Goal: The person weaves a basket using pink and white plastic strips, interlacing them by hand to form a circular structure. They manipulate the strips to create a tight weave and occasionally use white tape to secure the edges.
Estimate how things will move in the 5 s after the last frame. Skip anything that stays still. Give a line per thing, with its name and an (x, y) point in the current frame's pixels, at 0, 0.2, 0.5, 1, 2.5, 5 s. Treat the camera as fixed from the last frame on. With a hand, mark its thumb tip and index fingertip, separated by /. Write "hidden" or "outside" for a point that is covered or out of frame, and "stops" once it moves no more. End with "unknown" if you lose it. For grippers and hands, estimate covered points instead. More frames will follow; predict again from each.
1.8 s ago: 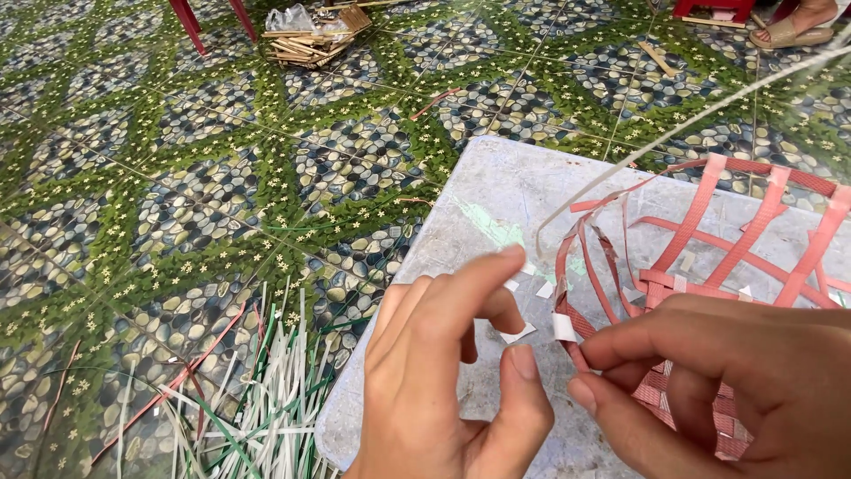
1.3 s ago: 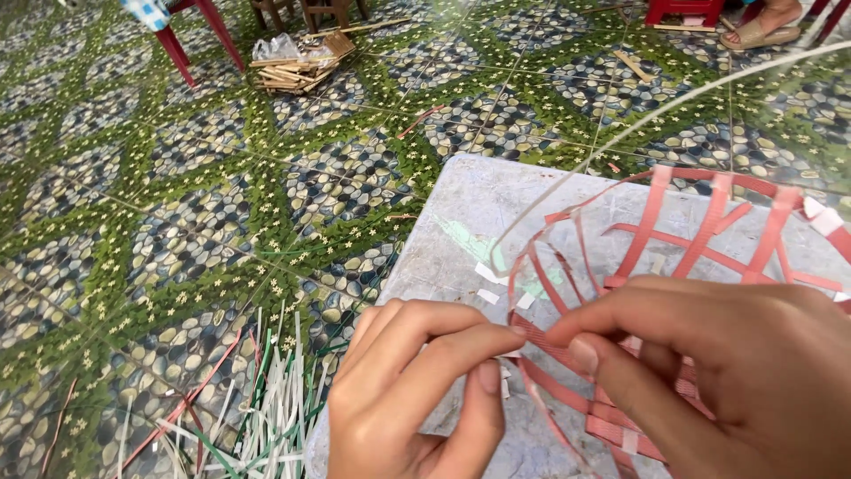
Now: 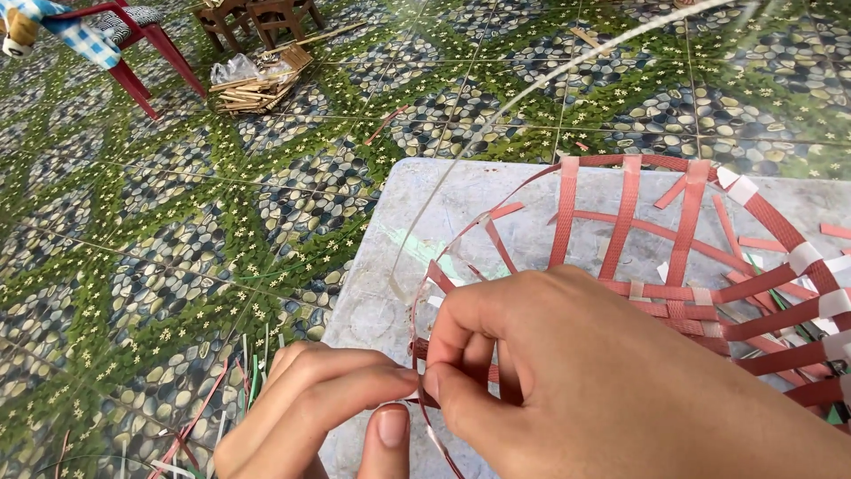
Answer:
pink woven basket with white strip handle: (638, 333) (640, 334) (641, 336) (645, 339) (603, 348) (614, 325)
left hand: (396, 399)/(415, 376) (403, 395)/(422, 380) (398, 389)/(416, 380) (399, 392)/(418, 383) (379, 369)/(382, 383) unknown
right hand: (440, 378)/(453, 418) (440, 367)/(449, 410) (434, 375)/(453, 429) (436, 371)/(450, 427) (457, 458)/(490, 456) unknown

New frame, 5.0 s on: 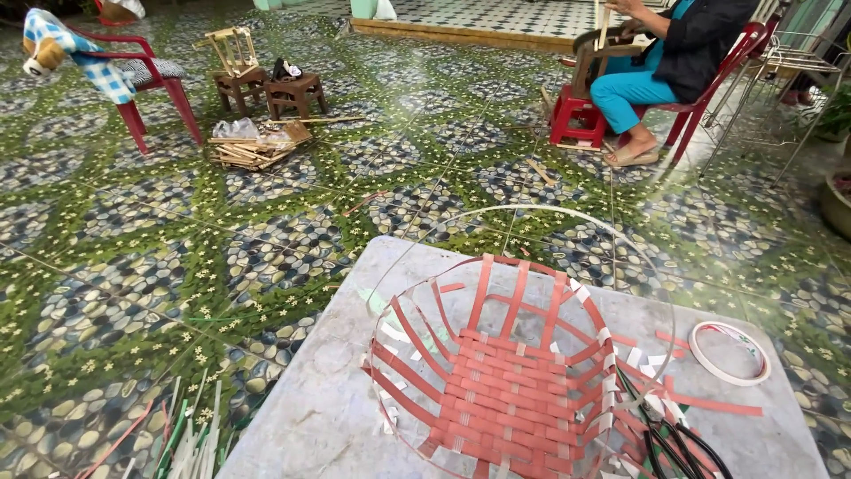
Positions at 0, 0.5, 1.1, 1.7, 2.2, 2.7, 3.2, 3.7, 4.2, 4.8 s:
pink woven basket with white strip handle: (503, 379) (503, 379) (503, 379) (503, 379) (526, 366) (527, 368) (528, 371) (528, 368) stops

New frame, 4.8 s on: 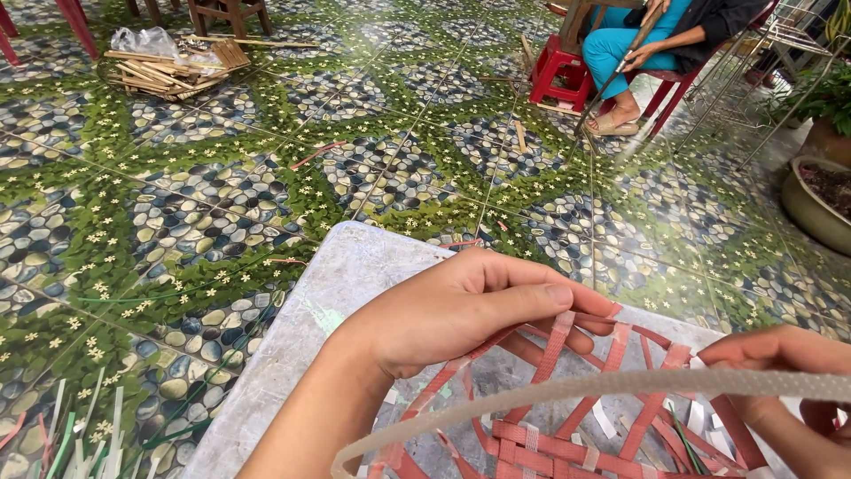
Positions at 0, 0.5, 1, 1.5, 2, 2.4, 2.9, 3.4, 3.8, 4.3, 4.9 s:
right hand: (716, 372)/(696, 364) (698, 383)/(697, 386) (728, 361)/(701, 363) (716, 342)/(669, 375) (716, 352)/(676, 368) (731, 383)/(697, 371) (721, 382)/(691, 383) (717, 388)/(701, 393) (721, 392)/(706, 400) (721, 397)/(720, 395) (711, 388)/(690, 405)

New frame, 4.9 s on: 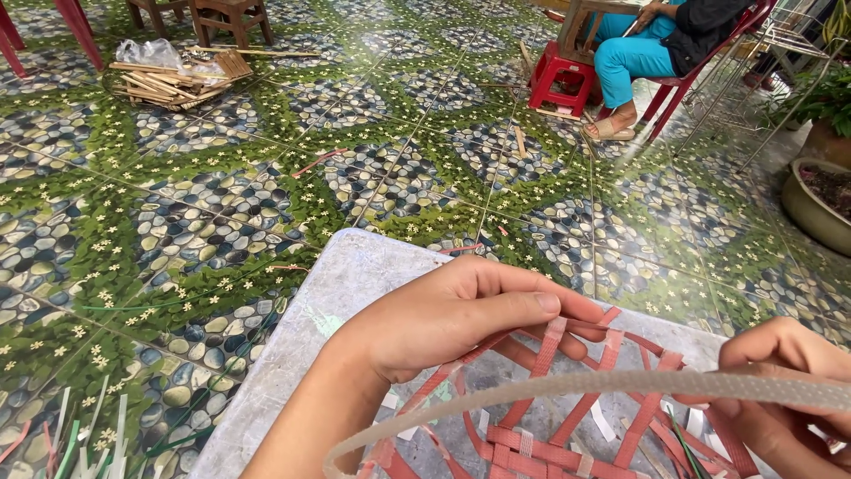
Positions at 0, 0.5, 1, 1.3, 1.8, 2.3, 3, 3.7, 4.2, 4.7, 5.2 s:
pink woven basket with white strip handle: (557, 439) (559, 439) (560, 440) (562, 440) (562, 440) (556, 438) (553, 438) (548, 436) (552, 437) (547, 437) (514, 433)
left hand: (559, 301)/(598, 329) (561, 302)/(599, 326) (562, 304)/(598, 329) (561, 304)/(601, 326) (560, 303)/(596, 333) (556, 302)/(594, 323) (541, 264)/(590, 318) (546, 274)/(591, 316) (553, 281)/(594, 317) (549, 284)/(589, 315) (488, 245)/(545, 286)
right hand: (707, 388)/(687, 406) (685, 402)/(671, 339) (681, 398)/(647, 340) (679, 389)/(652, 376) (668, 388)/(670, 409) (730, 392)/(713, 402) (753, 370)/(733, 374) (675, 367)/(683, 377) (678, 369)/(690, 382) (697, 354)/(681, 360) (690, 391)/(647, 411)

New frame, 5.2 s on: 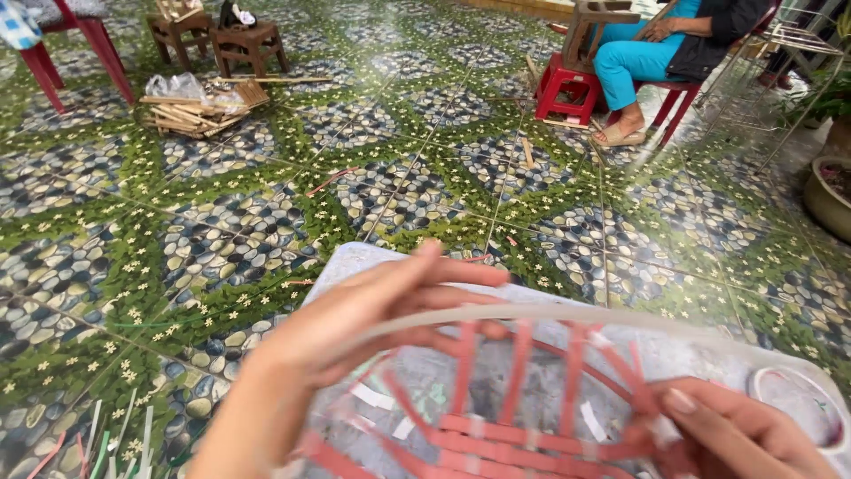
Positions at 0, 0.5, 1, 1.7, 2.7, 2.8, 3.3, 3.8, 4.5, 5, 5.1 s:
pink woven basket with white strip handle: (503, 432) (498, 461) outside outside outside outside outside outside outside stops
left hand: (446, 253)/(506, 289) (185, 257)/(274, 252) outside (620, 371)/(637, 357) (651, 372)/(651, 398) (652, 373)/(650, 401) (667, 365)/(664, 380) (678, 377)/(681, 376) (652, 378)/(683, 368) (632, 389)/(651, 376) (630, 384)/(646, 381)
right hand: (670, 389)/(631, 410) (643, 387)/(626, 427) (658, 394)/(651, 447) (656, 402)/(646, 444) (660, 388)/(629, 417) (660, 386)/(629, 415) (665, 378)/(646, 408) (670, 383)/(644, 390) (673, 394)/(641, 367) (661, 400)/(632, 369) (661, 397)/(633, 369)

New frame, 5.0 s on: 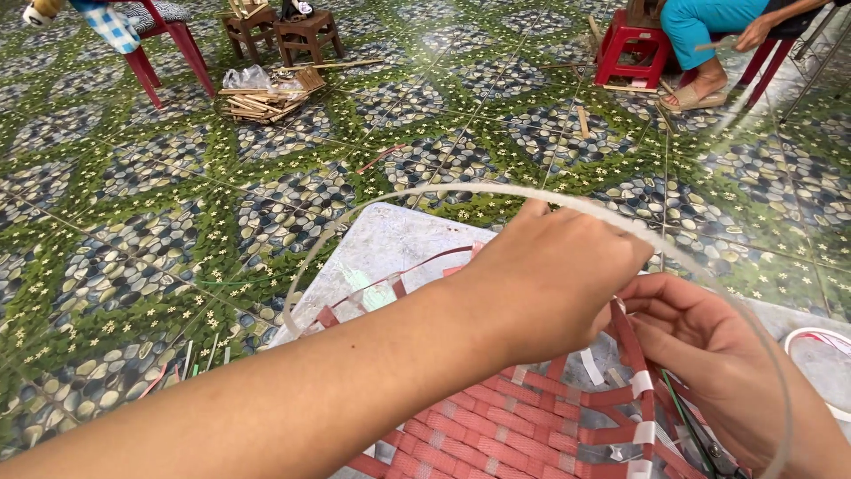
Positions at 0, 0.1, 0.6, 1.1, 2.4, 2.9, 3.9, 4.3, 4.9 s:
left hand: (590, 300)/(608, 288) (588, 295)/(601, 290) (623, 279)/(618, 287) (642, 289)/(601, 309) (579, 254)/(592, 283) (580, 259)/(592, 286) (608, 280)/(602, 287) (629, 279)/(607, 294) (623, 278)/(607, 292)
right hand: (632, 320)/(611, 295) (631, 317)/(610, 294) (640, 304)/(610, 314) (639, 308)/(608, 316) (642, 313)/(613, 302) (642, 308)/(618, 299) (644, 298)/(619, 304) (639, 293)/(618, 308) (629, 293)/(601, 312)

